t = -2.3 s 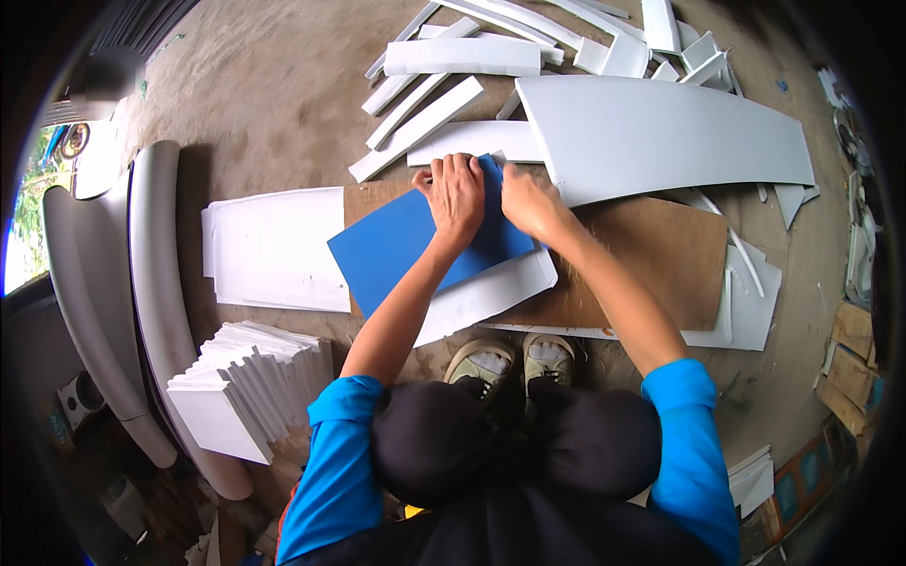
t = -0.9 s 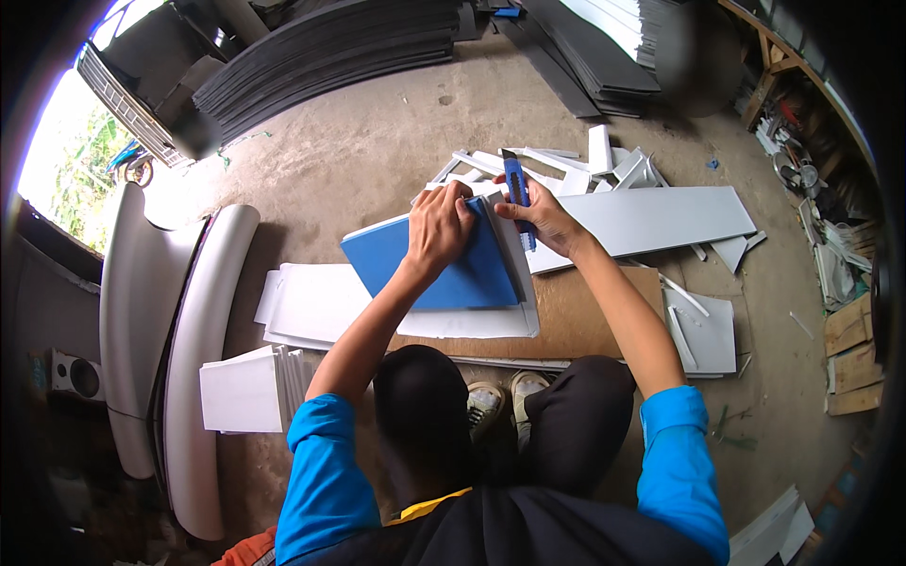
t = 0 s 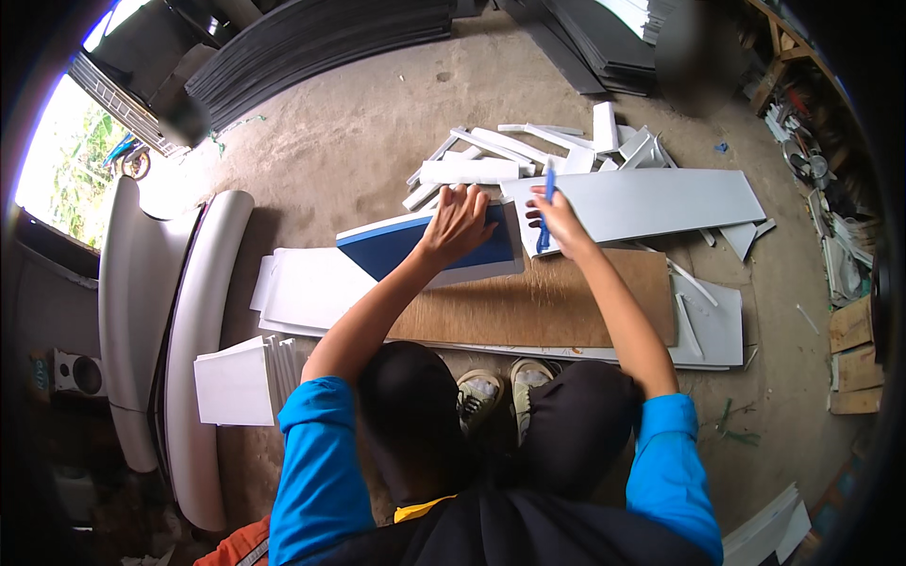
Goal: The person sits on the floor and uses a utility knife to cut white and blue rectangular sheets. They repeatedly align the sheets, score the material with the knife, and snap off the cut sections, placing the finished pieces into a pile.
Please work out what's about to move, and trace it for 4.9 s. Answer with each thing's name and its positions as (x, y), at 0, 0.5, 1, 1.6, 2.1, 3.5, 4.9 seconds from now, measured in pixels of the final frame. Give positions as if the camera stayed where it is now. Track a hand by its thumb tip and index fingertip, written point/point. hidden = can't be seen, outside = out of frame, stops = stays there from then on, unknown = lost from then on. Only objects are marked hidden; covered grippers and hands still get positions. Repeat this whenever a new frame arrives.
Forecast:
blue rectangular template sheet: (422, 246) (429, 250) (431, 250) (432, 251) (433, 253) (442, 237) (458, 265)
white foam sheet: (432, 253) (437, 253) (439, 253) (439, 255) (440, 257) (459, 242) (475, 263)
blue utility knife: (546, 207) (560, 244) (534, 247) (528, 249) (521, 241) (531, 180) (562, 174)
left hand: (486, 228)/(475, 203) (498, 230)/(489, 206) (500, 228)/(493, 208) (501, 226)/(497, 206) (501, 227)/(496, 206) (435, 194)/(426, 170) (417, 199)/(410, 203)
right hand: (528, 197)/(524, 194) (562, 252)/(557, 241) (536, 260)/(543, 258) (535, 270)/(541, 259) (530, 271)/(537, 252) (509, 213)/(520, 199) (549, 178)/(548, 182)

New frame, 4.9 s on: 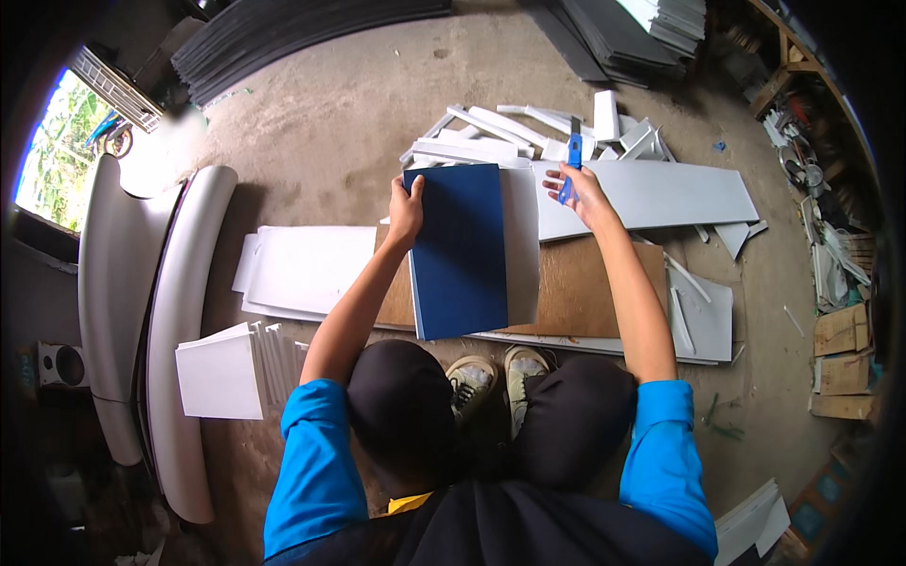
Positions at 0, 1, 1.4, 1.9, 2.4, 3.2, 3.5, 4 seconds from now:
blue rectangular template sheet: (459, 249) (461, 269) (460, 272) (460, 270) (460, 273) (456, 275) stops
white foam sheet: (476, 248) (470, 263) stops
blue utility knife: (572, 161) (513, 237) (509, 236) (508, 234) (503, 241) (499, 251) (499, 244) (498, 243)
left hand: (419, 177)/(410, 182) (435, 298)/(421, 280) (437, 300)/(422, 277) (436, 302)/(421, 274) (441, 296)/(417, 272) (446, 224)/(431, 214) (465, 255)/(444, 223) (494, 343)/(484, 285)
right hand: (559, 165)/(556, 169) (501, 263)/(510, 253) (499, 267)/(509, 253) (501, 270)/(509, 253) (496, 271)/(506, 256) (489, 278)/(500, 262) (488, 277)/(500, 260) (487, 267)/(501, 258)

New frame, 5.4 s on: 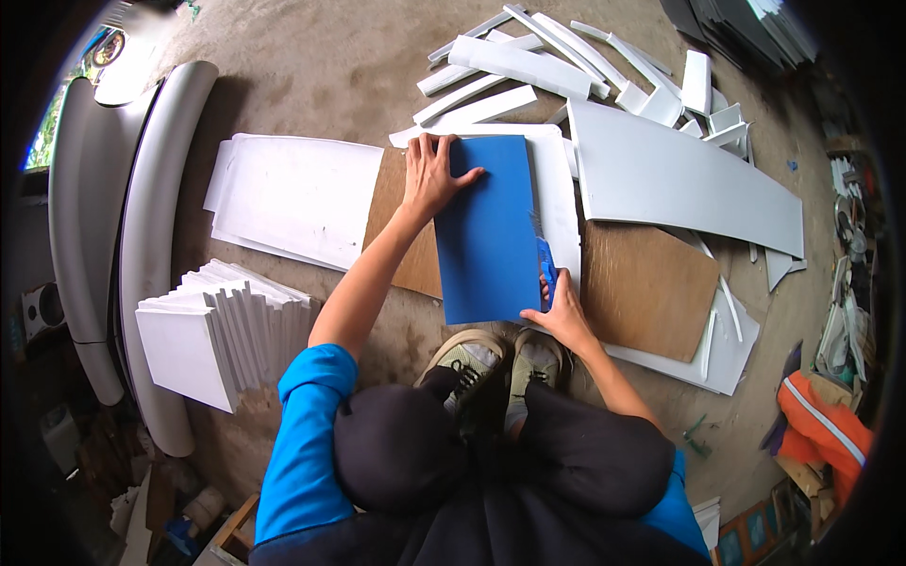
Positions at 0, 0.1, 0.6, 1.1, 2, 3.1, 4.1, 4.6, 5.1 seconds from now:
blue utility knife: (546, 267) (543, 270) (540, 268) (535, 264) (560, 237) (552, 235) (564, 220) (559, 220) (548, 197)
left hand: (479, 171)/(451, 135) (479, 169)/(450, 135) (479, 167)/(451, 136) (471, 165)/(447, 131) (459, 210)/(421, 177) (519, 222)/(498, 168) (496, 203)/(483, 162) unknown
right hand: (523, 310)/(549, 272) (522, 319)/(549, 270) (525, 318)/(547, 270) (526, 314)/(546, 266) (539, 273)/(564, 248) (528, 273)/(554, 254) (570, 218)/(561, 247) (562, 217)/(550, 233) (546, 205)/(544, 207)

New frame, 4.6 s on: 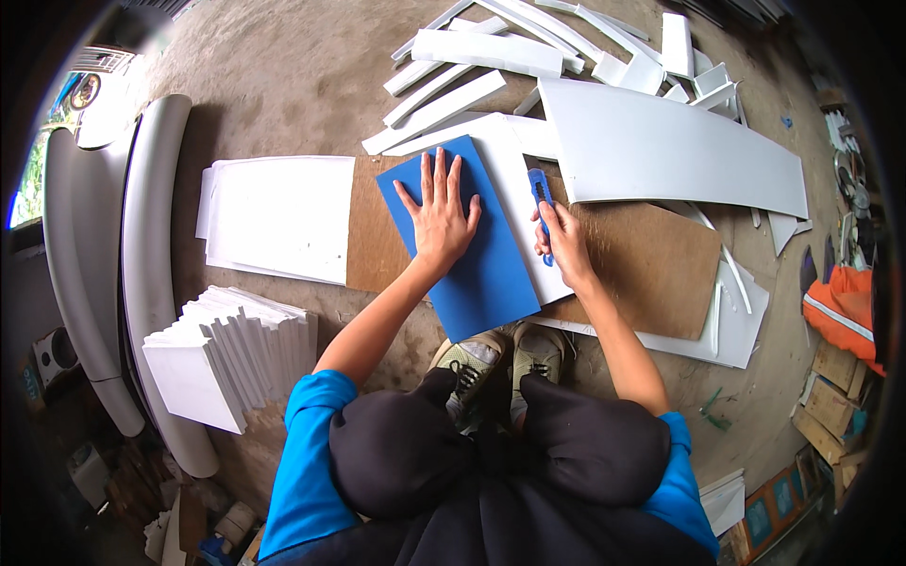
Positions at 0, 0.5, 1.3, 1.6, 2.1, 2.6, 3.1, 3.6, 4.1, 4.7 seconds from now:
blue utility knife: (542, 208) (528, 184) (484, 153) (503, 202) (522, 190) (483, 151) (545, 295) (486, 150) (521, 246) (498, 150)
right hand: (544, 204)/(534, 222) (527, 194)/(526, 195) (488, 163)/(497, 153) (510, 214)/(518, 207) (528, 208)/(535, 199) (482, 155)/(493, 148) (550, 309)/(557, 300) (487, 157)/(498, 150) (529, 256)/(533, 244) (503, 162)/(513, 156)

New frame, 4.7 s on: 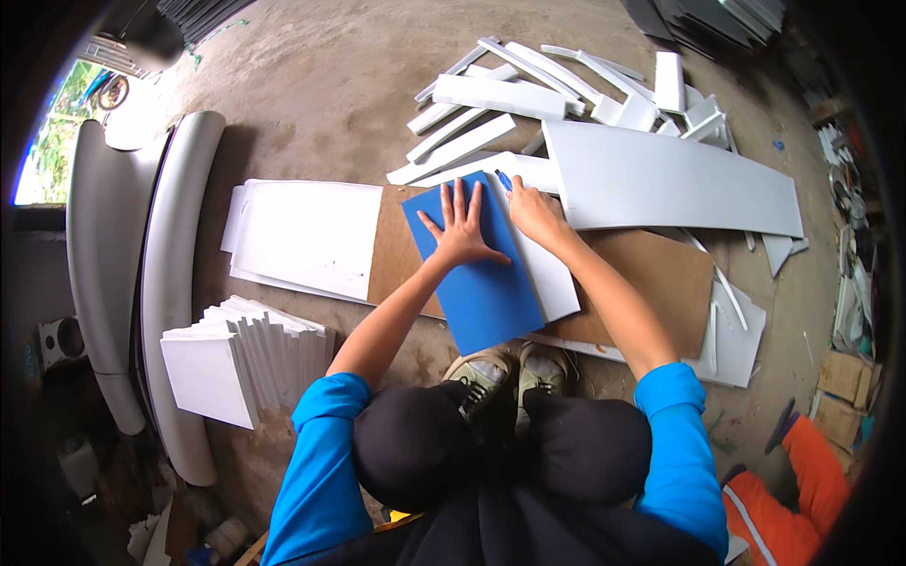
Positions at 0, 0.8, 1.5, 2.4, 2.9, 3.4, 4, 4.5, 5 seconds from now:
blue rectangular template sheet: (474, 263) (473, 260) (472, 254) (465, 212) stops
white foam sheet: (493, 250) (492, 249) (492, 243) (485, 203) stops
blue utility knife: (508, 184) (543, 310) (544, 306) (544, 279) (551, 289) (531, 251) (543, 281) (555, 286) (525, 237)
left hand: (505, 264)/(474, 184) (502, 260)/(475, 184) (516, 334)/(516, 290) (517, 282)/(521, 245) (515, 282)/(520, 244) (512, 287)/(519, 250) (515, 285)/(518, 248) (518, 284)/(519, 246) (520, 281)/(509, 230)
right hand: (513, 194)/(521, 190) (548, 322)/(554, 313) (545, 318)/(552, 314) (550, 292)/(554, 286) (555, 299)/(561, 294) (536, 261)/(541, 257) (551, 299)/(553, 288) (558, 293)/(565, 288) (529, 250)/(536, 240)

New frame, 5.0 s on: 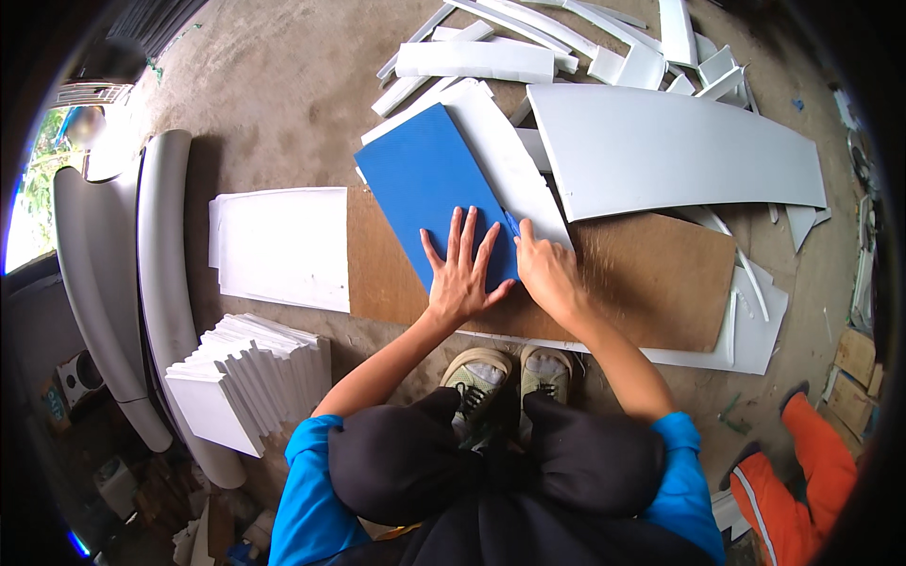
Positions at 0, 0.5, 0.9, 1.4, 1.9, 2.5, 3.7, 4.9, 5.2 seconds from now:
blue rectangular template sheet: (439, 202) (443, 203) (443, 204) (445, 208) (448, 229) (453, 233) (457, 228) (441, 375) (452, 428)
white foam sheet: (462, 188) (466, 189) (465, 190) (466, 191) (470, 211) (471, 216) (480, 214) (508, 355) (516, 389)
blue utility knife: (515, 229) (526, 248) (542, 279) (563, 254) (518, 271) (464, 142) (553, 319) (736, 159) (718, 184)
left hand: (512, 280)/(495, 225) (515, 280)/(499, 222) (515, 279)/(498, 220) (468, 205)/(439, 152) (453, 197)/(414, 131) (471, 228)/(444, 152) (475, 219)/(445, 142) (495, 355)/(471, 232) (518, 424)/(515, 348)
right hand: (520, 245)/(528, 232) (533, 269)/(538, 254) (553, 299)/(554, 289) (562, 270)/(573, 266) (519, 274)/(530, 266) (464, 150)/(476, 145) (561, 329)/(568, 322) (710, 186)/(707, 134) (699, 227)/(683, 127)

